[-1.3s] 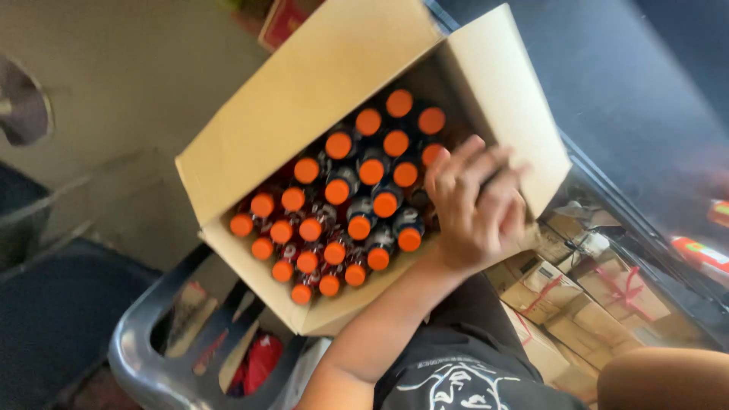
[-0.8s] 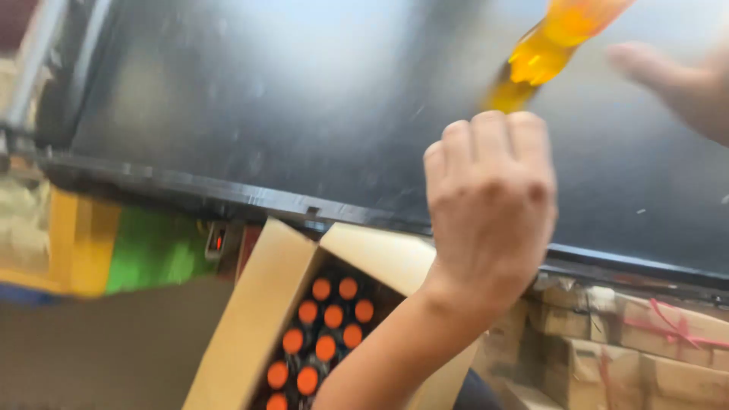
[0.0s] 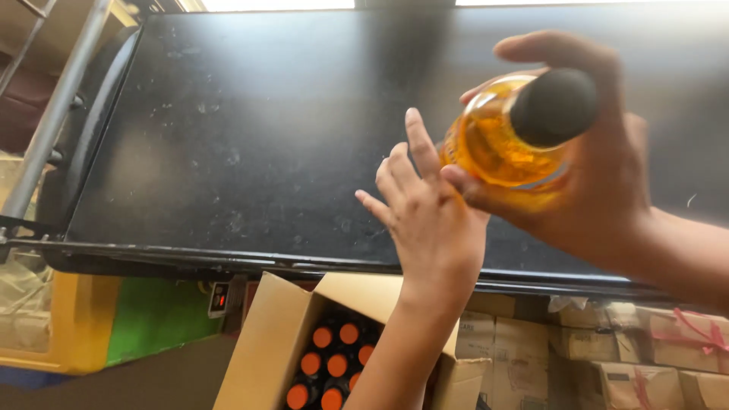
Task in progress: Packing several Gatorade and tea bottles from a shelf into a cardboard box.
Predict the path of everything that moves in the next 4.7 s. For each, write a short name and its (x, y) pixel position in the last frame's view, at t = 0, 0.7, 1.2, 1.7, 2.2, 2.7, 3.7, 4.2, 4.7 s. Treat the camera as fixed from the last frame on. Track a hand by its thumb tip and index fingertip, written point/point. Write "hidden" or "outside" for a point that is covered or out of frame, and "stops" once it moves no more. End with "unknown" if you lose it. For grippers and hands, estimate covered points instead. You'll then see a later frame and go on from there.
amber tea bottle with black cap: (513, 134) (473, 354) (358, 374) (328, 316) (309, 313) (291, 310) stops
open cardboard box of bottles: (336, 359) (336, 359) (336, 359) (336, 359) (336, 359) (336, 359) (311, 376) (297, 371) (309, 375)
left hand: (485, 186)/(408, 116) (475, 250)/(395, 216) (347, 305)/(308, 289) (355, 301)/(331, 283) (354, 301)/(318, 283) (342, 329)/(308, 314) outside unknown
right hand: (449, 176)/(519, 49) (467, 407)/(442, 314) (355, 374)/(398, 367) (337, 319)/(345, 307) (347, 267)/(342, 258) (354, 338)/(341, 325) (378, 401)/(388, 403) (374, 354)/(385, 356) (355, 362)/(360, 347)

